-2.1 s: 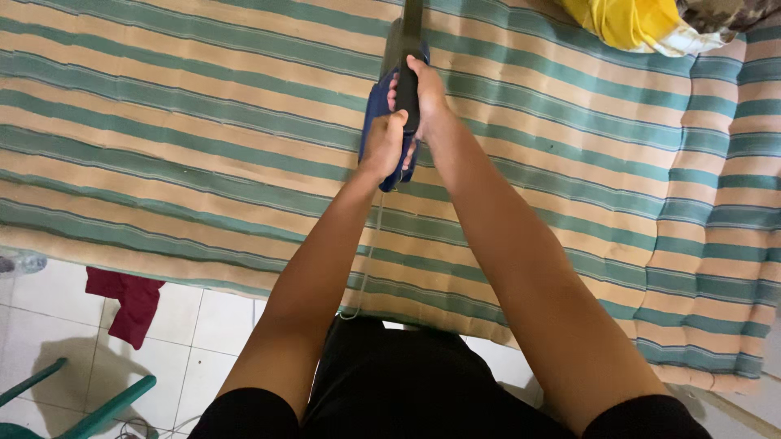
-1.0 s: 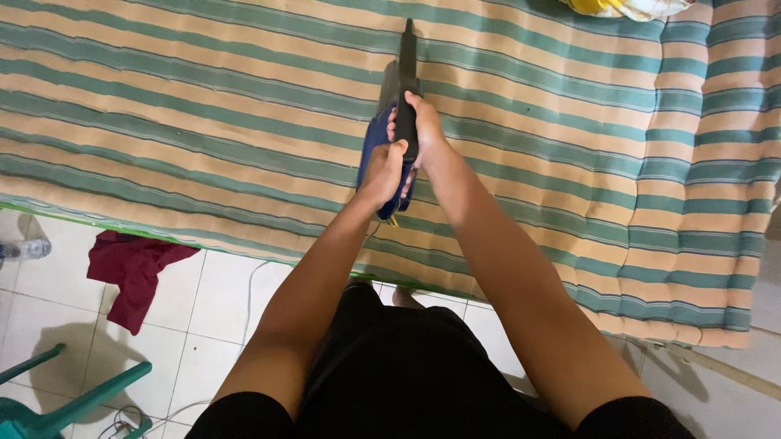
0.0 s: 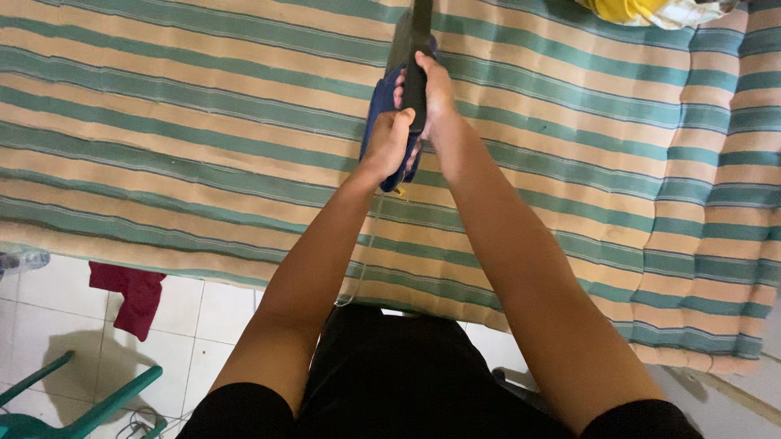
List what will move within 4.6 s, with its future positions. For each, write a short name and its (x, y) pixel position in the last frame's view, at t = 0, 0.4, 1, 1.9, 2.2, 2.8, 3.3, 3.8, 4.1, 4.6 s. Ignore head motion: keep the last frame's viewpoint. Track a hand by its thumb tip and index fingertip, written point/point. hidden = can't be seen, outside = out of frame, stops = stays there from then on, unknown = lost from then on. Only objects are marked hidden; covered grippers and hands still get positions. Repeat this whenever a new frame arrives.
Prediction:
blue and black handheld vacuum cleaner: (406, 84) (421, 54) (416, 103) (395, 160) (401, 148) (420, 114) (437, 69) (424, 102) (400, 140) (382, 152)
left hand: (409, 108)/(417, 137) (422, 78)/(431, 110) (419, 127)/(427, 155) (392, 181)/(402, 204) (399, 170)/(407, 194) (419, 137)/(426, 166) (441, 93)/(447, 123) (431, 125)/(431, 155) (400, 161)/(406, 194) (367, 156)/(388, 200)
right hand: (420, 51)/(407, 74) (435, 19)/(421, 44) (430, 69)/(417, 91) (408, 128)/(395, 146) (414, 117)/(400, 135) (433, 85)/(420, 103) (451, 39)/(437, 59) (439, 74)/(424, 95) (416, 111)/(401, 131) (387, 118)/(381, 138)

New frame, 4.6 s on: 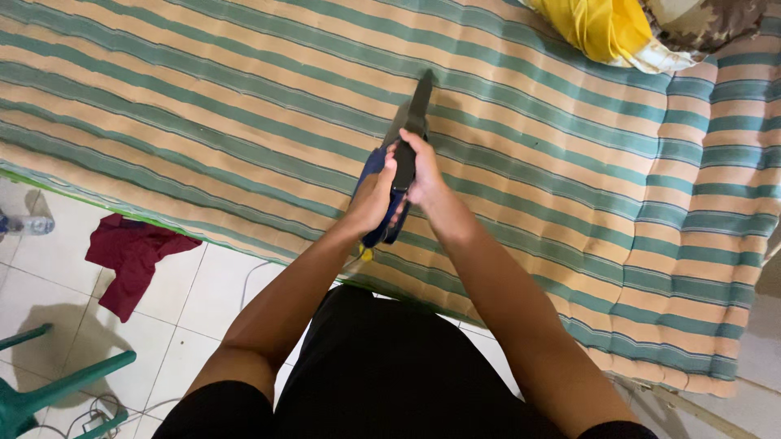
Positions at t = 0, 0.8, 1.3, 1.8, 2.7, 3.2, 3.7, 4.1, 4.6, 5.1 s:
blue and black handheld vacuum cleaner: (398, 157) (434, 77) (419, 81) (384, 163) (373, 118) (426, 60) (416, 74) (388, 116) (399, 87) (425, 55)
left hand: (386, 158)/(399, 200) (431, 76)/(445, 118) (407, 73)/(428, 109) (404, 189)/(401, 189) (387, 115)/(372, 99) (456, 76)/(439, 76) (437, 74)/(428, 96) (393, 112)/(393, 143) (412, 88)/(404, 120) (440, 57)/(432, 84)
right hand: (404, 129)/(397, 146) (445, 46)/(437, 61) (432, 60)/(414, 95) (395, 150)/(383, 159) (387, 74)/(377, 93) (451, 33)/(434, 49) (435, 38)/(422, 57) (394, 74)/(380, 97) (409, 54)/(397, 73) (437, 24)/(424, 41)

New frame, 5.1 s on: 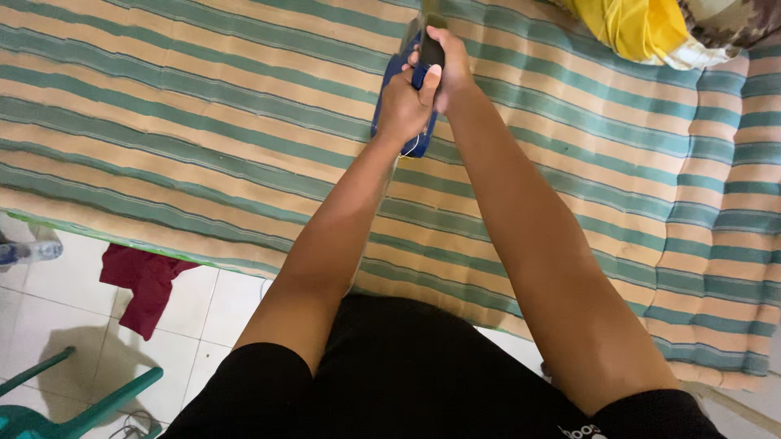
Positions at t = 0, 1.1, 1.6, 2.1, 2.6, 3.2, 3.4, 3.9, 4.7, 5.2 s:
blue and black handheld vacuum cleaner: (421, 63) (384, 150) (400, 116) (424, 114) (413, 167) (387, 214) (383, 218) (387, 188) (395, 144) (357, 192)
left hand: (437, 68)/(430, 95) (387, 165)/(383, 190) (408, 128)/(401, 153) (446, 141)/(436, 148) (431, 202)/(416, 195) (403, 238)/(393, 243) (400, 241)/(385, 237) (405, 223)/(396, 217) (418, 174)/(405, 173) (367, 216)/(361, 226)
right hand: (433, 28)/(419, 47) (384, 122)/(373, 140) (405, 86)/(394, 105) (443, 93)/(430, 109) (427, 151)/(412, 165) (395, 188)/(385, 202) (392, 191)/(382, 205) (401, 170)/(388, 182) (413, 121)/(398, 136) (363, 164)/(353, 178)

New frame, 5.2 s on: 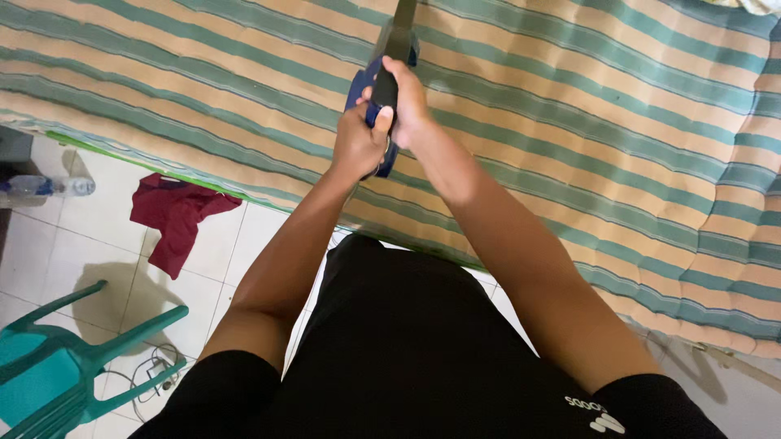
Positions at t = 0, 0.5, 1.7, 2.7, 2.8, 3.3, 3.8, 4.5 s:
blue and black handheld vacuum cleaner: (381, 88) (395, 37) (382, 72) (414, 9) (409, 12) (353, 96) (337, 101) (367, 19)
left hand: (391, 107)/(384, 126) (410, 49)/(401, 60) (394, 83)/(385, 100) (441, 1)/(431, 35) (435, 9)/(423, 43) (366, 88)/(361, 93) (353, 106)/(354, 127) (392, 25)/(382, 31)
right hand: (388, 57)/(377, 77) (405, 1)/(392, 25) (391, 33)/(378, 57) outside outside (365, 41)/(354, 72) (349, 58)/(342, 82) outside/(376, 2)

